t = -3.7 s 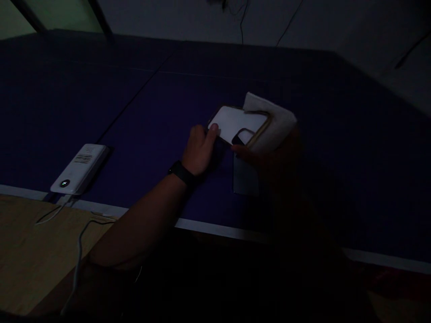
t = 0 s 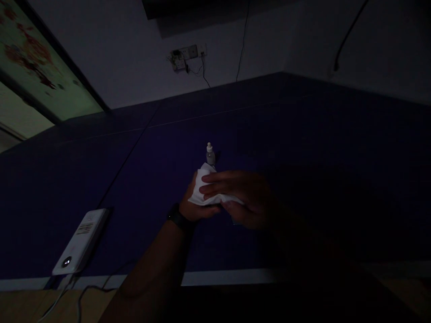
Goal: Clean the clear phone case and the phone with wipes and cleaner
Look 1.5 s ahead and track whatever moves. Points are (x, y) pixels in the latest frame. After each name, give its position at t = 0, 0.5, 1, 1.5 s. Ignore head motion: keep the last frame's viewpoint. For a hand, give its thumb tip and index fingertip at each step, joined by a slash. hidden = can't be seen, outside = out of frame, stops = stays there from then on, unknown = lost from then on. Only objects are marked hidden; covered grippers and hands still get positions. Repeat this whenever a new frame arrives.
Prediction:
clear phone case: hidden (212, 191) (213, 185) (213, 179)
white wipe: (210, 187) (207, 173) (202, 168) (209, 162)
right hand: (223, 195)/(200, 190) (222, 190)/(199, 178) (212, 178)/(193, 172) (217, 170)/(198, 156)

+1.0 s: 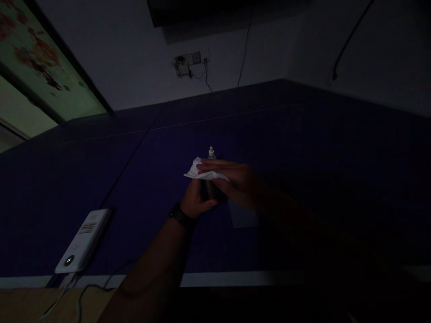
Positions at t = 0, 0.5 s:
right hand: (213, 181)/(195, 175) (218, 174)/(200, 160)

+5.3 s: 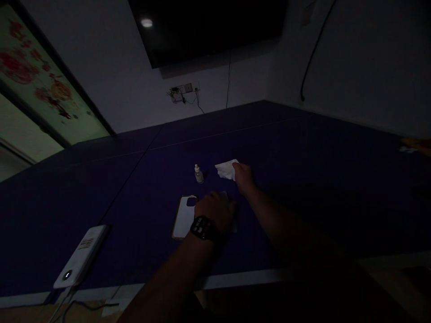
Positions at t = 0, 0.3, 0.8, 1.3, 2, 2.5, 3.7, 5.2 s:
smartphone: (228, 211) (225, 206) (225, 209) (204, 202) (200, 204) (206, 205) (204, 206) (209, 213)
white wipe: (228, 170) (227, 169) (229, 168) (219, 174) (200, 188) (209, 183) (205, 186) (198, 185)
left hand: (234, 200)/(213, 198) (236, 207)/(218, 194) (233, 204)/(222, 188) (193, 190)/(203, 180) (188, 185)/(202, 181) (192, 187)/(205, 182) (191, 186)/(205, 182) (191, 192)/(208, 187)

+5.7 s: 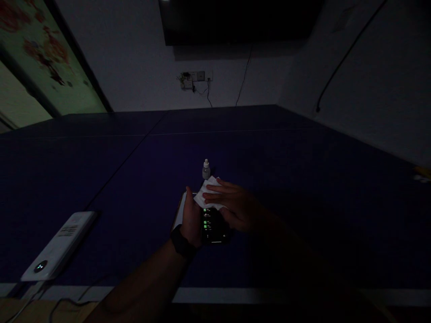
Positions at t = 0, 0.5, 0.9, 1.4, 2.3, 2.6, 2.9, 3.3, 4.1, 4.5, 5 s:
smartphone: (214, 216) (213, 215) (212, 217) (210, 208) (206, 206) (206, 206) (204, 205) (204, 202) (207, 207) stops
white wipe: (209, 194) (211, 185) (206, 194) (247, 171) (207, 202) (205, 201) (205, 203) (207, 192) (202, 200) (206, 200) (202, 196)
left hand: (191, 186)/(214, 184) (190, 185)/(212, 180) (190, 185)/(212, 181) (184, 184)/(208, 177) (179, 183)/(200, 176) (178, 182)/(199, 176) (176, 182)/(197, 175) (175, 183)/(195, 175) (179, 182)/(204, 175) (180, 183)/(207, 177) (180, 182)/(208, 178)
right hand: (219, 207)/(199, 201) (219, 203)/(201, 190) (218, 207)/(197, 198) (252, 174)/(237, 167) (216, 226)/(203, 203) (213, 233)/(202, 203) (212, 236)/(200, 205) (209, 226)/(200, 197) (208, 219)/(189, 213) (214, 216)/(194, 215) (212, 214)/(192, 208)

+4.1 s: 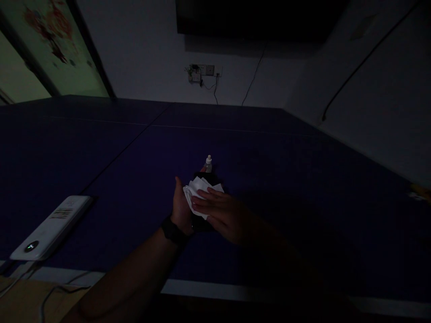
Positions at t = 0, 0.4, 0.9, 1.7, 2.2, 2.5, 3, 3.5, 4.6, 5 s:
smartphone: (205, 203) (207, 203) (205, 204) (205, 199) (202, 198) (204, 199) (202, 198) (201, 199) (199, 195) (199, 195)
white wipe: (201, 196) (206, 195) (202, 191) (205, 197) (208, 187) (212, 187) (208, 199) (205, 200) (210, 198) (213, 201)
left hand: (179, 176)/(205, 171) (180, 176)/(208, 173) (181, 176)/(209, 174) (179, 177)/(205, 172) (176, 176)/(200, 171) (177, 176)/(200, 171) (177, 177)/(199, 172) (177, 176)/(201, 171) (172, 176)/(196, 169) (173, 176)/(196, 169)
right hand: (207, 215)/(188, 207) (213, 212)/(192, 209) (211, 210)/(192, 203) (211, 214)/(194, 211) (217, 206)/(199, 200) (223, 203)/(205, 199) (221, 209)/(202, 209) (221, 209)/(202, 208) (222, 215)/(203, 208) (223, 216)/(205, 212)

